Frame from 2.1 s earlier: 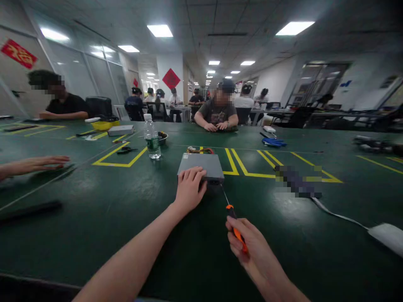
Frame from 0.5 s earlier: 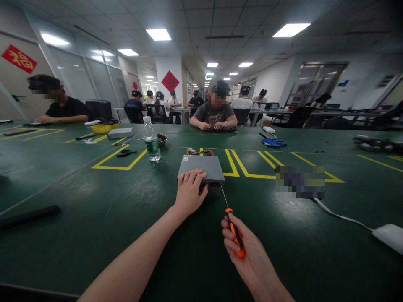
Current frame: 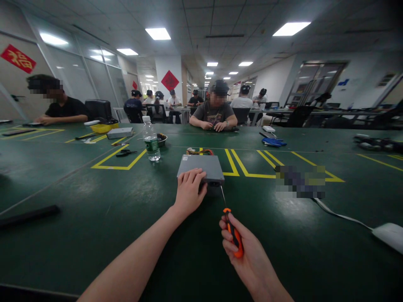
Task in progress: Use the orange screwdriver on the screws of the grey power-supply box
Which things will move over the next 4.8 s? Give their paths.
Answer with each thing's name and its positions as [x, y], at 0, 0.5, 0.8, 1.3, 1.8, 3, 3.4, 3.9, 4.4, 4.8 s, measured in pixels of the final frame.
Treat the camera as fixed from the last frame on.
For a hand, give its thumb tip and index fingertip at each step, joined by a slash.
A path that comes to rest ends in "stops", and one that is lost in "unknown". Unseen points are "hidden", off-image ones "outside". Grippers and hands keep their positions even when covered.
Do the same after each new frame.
orange and black screwdriver: [230, 221] [231, 221] [230, 220] [226, 223] [219, 219] [212, 217] [214, 216] [214, 211] [219, 209] [217, 210]
left hand: [205, 184]/[206, 175] [204, 184]/[207, 176] [204, 184]/[207, 176] [204, 184]/[207, 176] [204, 185]/[206, 175] [211, 192]/[211, 198] [214, 195]/[214, 203] [214, 192]/[214, 204] [206, 186]/[211, 173] [204, 189]/[209, 175]
right hand: [228, 215]/[224, 217] [231, 215]/[224, 216] [229, 215]/[226, 219] [227, 217]/[219, 220] [218, 212]/[211, 218] [214, 209]/[205, 211] [216, 208]/[206, 213] [231, 240]/[216, 234] [225, 232]/[217, 235] [221, 239]/[214, 233]

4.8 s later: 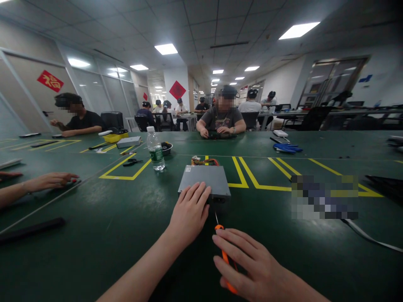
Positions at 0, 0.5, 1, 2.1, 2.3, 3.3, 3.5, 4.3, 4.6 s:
orange and black screwdriver: [220, 234] [221, 240] [219, 245] [215, 245] [216, 245] [221, 244] [219, 244] stops
right hand: [226, 273]/[216, 265] [227, 283]/[214, 273] [222, 287]/[211, 282] [222, 301]/[210, 276] [221, 297]/[219, 279] [231, 298]/[227, 272] [230, 297]/[217, 276] outside/[219, 270] [223, 296]/[215, 272]

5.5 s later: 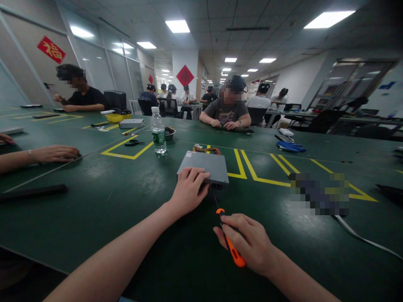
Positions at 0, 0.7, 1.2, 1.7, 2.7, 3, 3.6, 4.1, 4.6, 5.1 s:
orange and black screwdriver: [224, 220] [242, 223] [235, 222] [232, 224] [226, 224] [228, 224] [227, 225] [226, 224] [229, 225] [231, 225]
right hand: [222, 230]/[224, 234] [241, 230]/[241, 237] [233, 235]/[230, 237] [229, 261]/[222, 241] [230, 270]/[217, 245] [232, 270]/[223, 248] [224, 268]/[224, 246] [223, 263]/[223, 246] [226, 257]/[228, 245] [229, 245]/[230, 246]

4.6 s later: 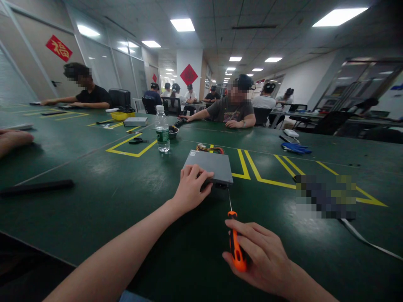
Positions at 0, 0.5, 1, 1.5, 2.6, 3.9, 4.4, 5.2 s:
orange and black screwdriver: [233, 225] [235, 225] [239, 224] [228, 222] [220, 219] [215, 218] [217, 218] [213, 220]
right hand: [230, 256]/[232, 245] [232, 244]/[234, 245] [238, 231]/[241, 239] [226, 230]/[228, 235] [215, 248]/[218, 237] [211, 257]/[202, 249] [216, 261]/[215, 249] [214, 253]/[207, 254]

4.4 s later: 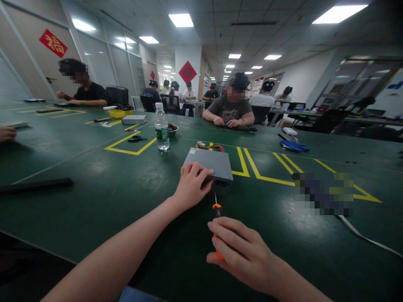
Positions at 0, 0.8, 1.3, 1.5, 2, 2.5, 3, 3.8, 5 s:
right hand: [217, 257]/[215, 245] [215, 248]/[208, 250] [212, 252]/[202, 248] [211, 249]/[212, 249] [215, 245]/[211, 246] [215, 251]/[207, 241] [217, 246]/[214, 246] [216, 245]/[208, 241] [217, 246]/[211, 241]

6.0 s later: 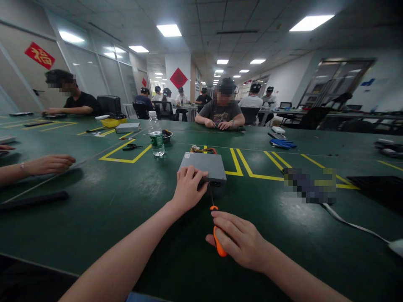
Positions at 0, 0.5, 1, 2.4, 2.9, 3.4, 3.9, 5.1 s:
orange and black screwdriver: [215, 215] [231, 220] [236, 213] [233, 216] stops
right hand: [214, 238]/[216, 234] [231, 240]/[228, 235] [235, 231]/[231, 227] [236, 244]/[234, 234] [237, 250]/[233, 238] [233, 262]/[231, 241] [231, 250]/[235, 243] [239, 260]/[226, 237]

